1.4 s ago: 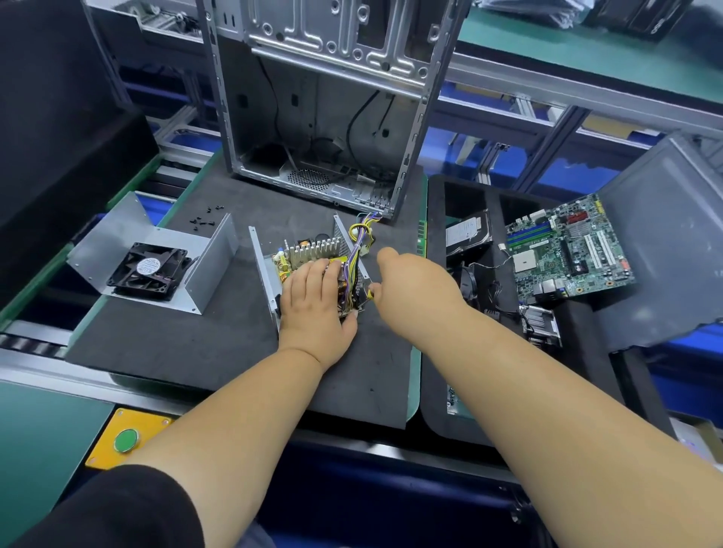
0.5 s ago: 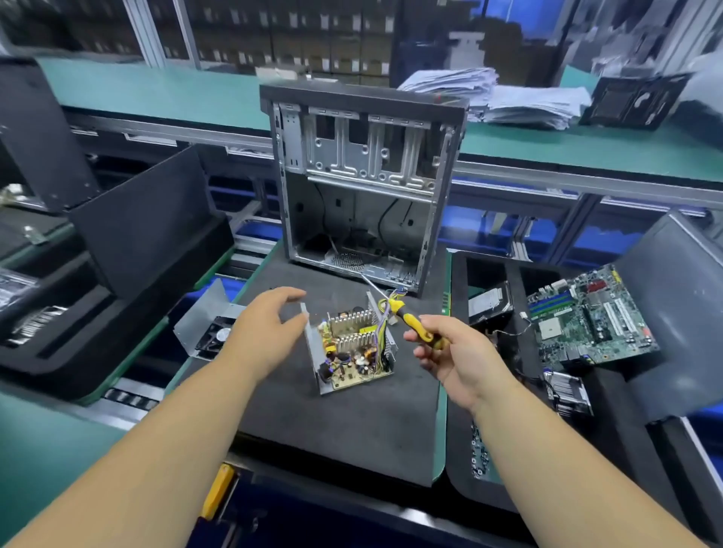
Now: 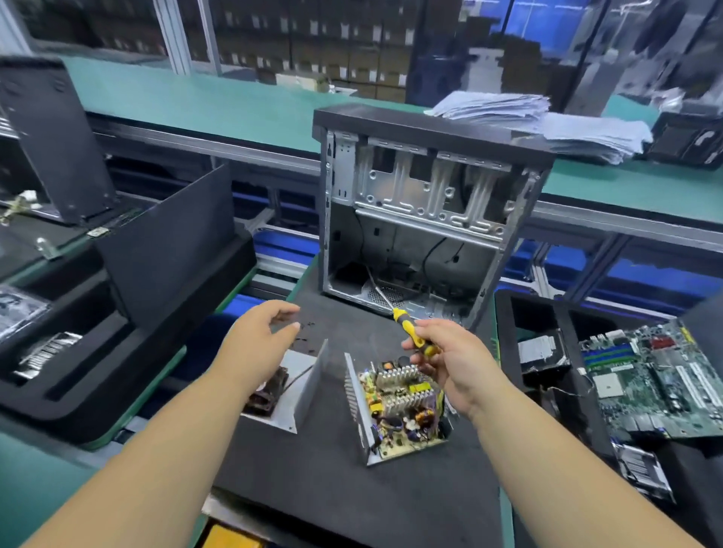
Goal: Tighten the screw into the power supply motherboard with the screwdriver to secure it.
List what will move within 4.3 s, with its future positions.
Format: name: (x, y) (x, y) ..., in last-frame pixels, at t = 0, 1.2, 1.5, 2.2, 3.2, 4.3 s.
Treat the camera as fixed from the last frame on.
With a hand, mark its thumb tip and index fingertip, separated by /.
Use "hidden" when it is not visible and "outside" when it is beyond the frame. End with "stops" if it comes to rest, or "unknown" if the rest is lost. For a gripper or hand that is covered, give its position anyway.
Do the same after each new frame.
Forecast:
yellow and black screwdriver: (402, 319) (313, 317) (319, 309) (374, 282) (353, 278) (458, 308)
small black screw: hidden hidden (294, 313) (330, 283) (310, 286) (397, 295)
left hand: (293, 326)/(300, 310) (257, 307)/(265, 299) (261, 303)/(269, 295) (325, 284)/(333, 285) (311, 290)/(323, 286) (345, 373)/(377, 377)
right hand: (415, 330)/(409, 326) (327, 312)/(322, 312) (334, 302)/(330, 303) (404, 274)/(395, 278) (381, 267)/(372, 272) (490, 306)/(481, 306)

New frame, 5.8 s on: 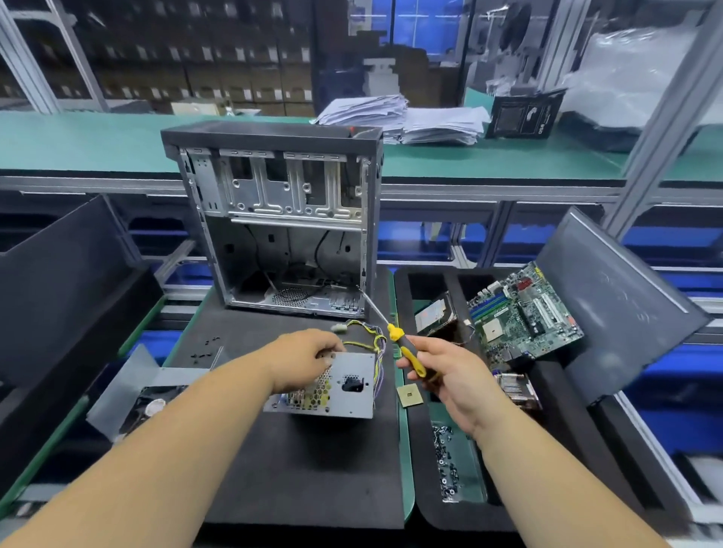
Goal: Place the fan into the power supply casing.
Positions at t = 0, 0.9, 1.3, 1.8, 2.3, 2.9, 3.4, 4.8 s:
yellow and black screwdriver: (398, 336) (409, 348) (397, 351) (386, 352) (388, 350) (388, 350) (390, 353) (378, 341)
open power supply unit with circuit board: (325, 386) (325, 369) (323, 369) (323, 371) (323, 370) (323, 372) (324, 374) (328, 376)
small black screw: (361, 290) (406, 311) (389, 301) (375, 304) (379, 296) (380, 294) (380, 298) (345, 352)
left hand: (328, 355)/(343, 357) (352, 372)/(344, 350) (351, 375)/(346, 357) (345, 365)/(347, 363) (345, 360)/(348, 357) (352, 358)/(353, 360) (357, 361)/(356, 366) (359, 356)/(350, 356)
right hand: (419, 357)/(399, 339) (396, 372)/(391, 362) (382, 370)/(378, 365) (375, 373)/(373, 368) (371, 371)/(374, 366) (370, 374)/(373, 366) (368, 378)/(375, 368) (380, 340)/(391, 334)

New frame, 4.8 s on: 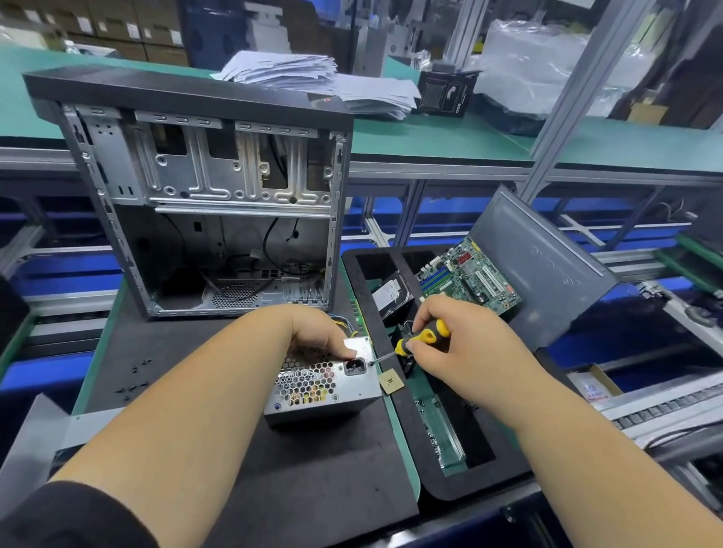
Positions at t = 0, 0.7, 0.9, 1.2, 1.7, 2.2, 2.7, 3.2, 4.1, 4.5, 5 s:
yellow and black screwdriver: (407, 346) (388, 339) (384, 334) (389, 335) (396, 338) (396, 338) (389, 339) (395, 341) (396, 342) (389, 333) (385, 320)
small black screw: (371, 364) (370, 364) (370, 364) (368, 363) (368, 363) (368, 365) (369, 366) (370, 364) (369, 365) (366, 359) (362, 349)
right hand: (407, 344)/(422, 337) (394, 331)/(385, 328) (367, 320)/(400, 315) (388, 316)/(396, 306) (381, 288)/(429, 319) (391, 319)/(426, 314) (387, 326)/(403, 312) (390, 297)/(421, 317) (391, 311)/(424, 321) (386, 312)/(404, 307) (371, 296)/(401, 291)

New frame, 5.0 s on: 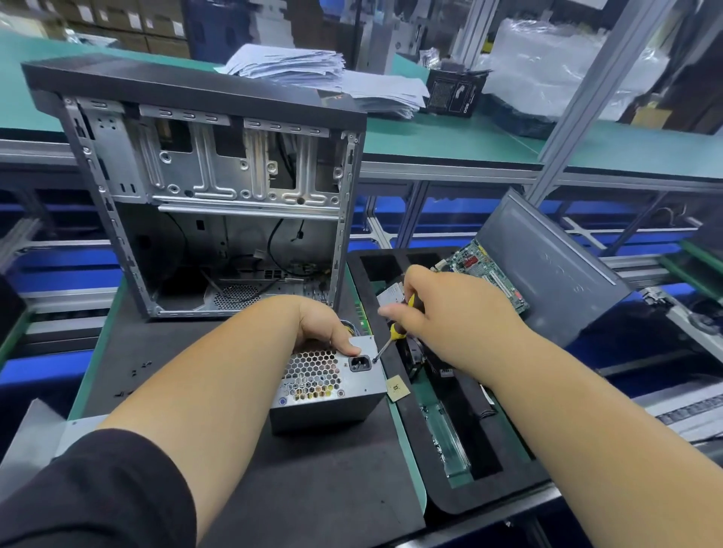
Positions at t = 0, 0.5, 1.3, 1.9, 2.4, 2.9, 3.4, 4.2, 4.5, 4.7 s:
yellow and black screwdriver: (398, 330) (396, 321) (393, 313) (387, 313) (389, 313) (392, 319) stops
small black screw: (374, 360) (373, 353) (373, 346) (371, 347) (371, 351) (373, 353) stops
left hand: (355, 355)/(354, 364) (353, 354)/(349, 365) (352, 344)/(353, 352) (352, 347)/(345, 351) (352, 349)/(343, 353) (354, 350)/(342, 353) (354, 350)/(341, 349) (354, 352)/(343, 354) stops
right hand: (384, 305)/(415, 300) (390, 293)/(405, 294) (382, 281)/(408, 288) (392, 293)/(387, 293) (387, 289)/(403, 288) (391, 283)/(384, 290) (377, 283)/(382, 272) (387, 294)/(379, 270) (382, 286)/(392, 276) (384, 293)/(382, 272)

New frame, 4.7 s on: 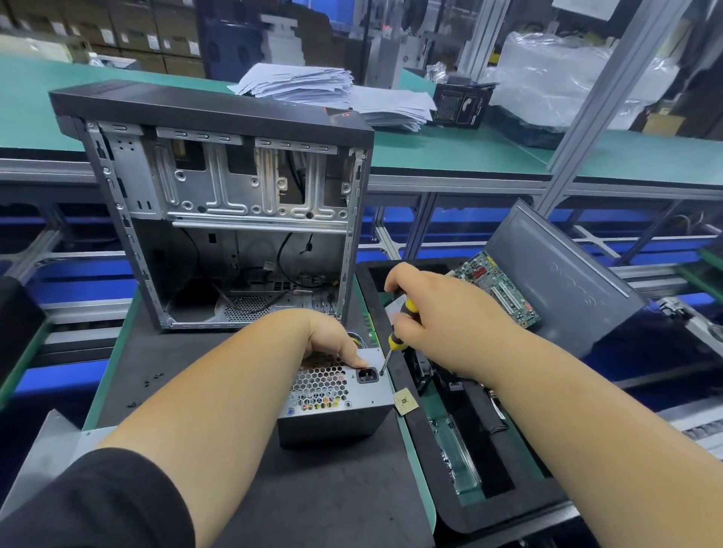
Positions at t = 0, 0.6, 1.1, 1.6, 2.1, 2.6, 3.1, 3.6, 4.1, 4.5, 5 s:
right hand: (391, 308)/(389, 287) (383, 311)/(392, 293) (387, 304)/(399, 300) (386, 306)/(401, 300) (384, 304)/(402, 305) (390, 305)/(388, 285) (402, 314)/(390, 284) (397, 318)/(385, 302) (400, 318)/(382, 300) (390, 314)/(394, 312) (401, 318)/(397, 307)

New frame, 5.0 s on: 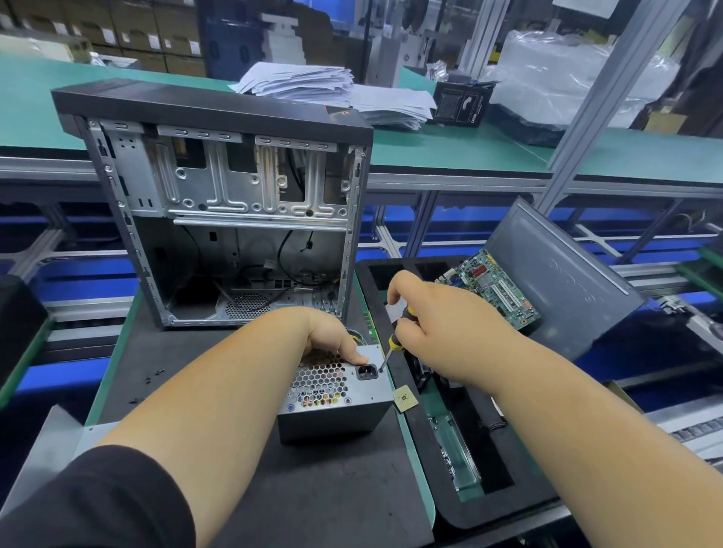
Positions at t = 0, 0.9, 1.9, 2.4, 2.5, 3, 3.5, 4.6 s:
yellow and black screwdriver: (395, 340) (393, 333) (407, 331) (364, 315) (328, 329) (169, 343) (143, 362) (153, 308)
small black screw: (380, 369) (379, 368) (386, 364) (402, 374) hidden hidden hidden hidden
small black screw: hidden hidden hidden hidden hidden hidden (115, 384) (86, 347)
left hand: (363, 365)/(351, 369) (363, 363)/(351, 365) (359, 348)/(354, 334) (250, 370)/(259, 360) (205, 388)/(214, 379) (41, 411)/(52, 401) (24, 392)/(35, 384) (84, 352)/(99, 341)
right hand: (400, 314)/(396, 303) (387, 307)/(407, 304) (406, 303)/(422, 308) (386, 303)/(380, 303) (351, 315)/(342, 315) (191, 325)/(175, 328) (150, 351)/(143, 355) (190, 281)/(172, 288)

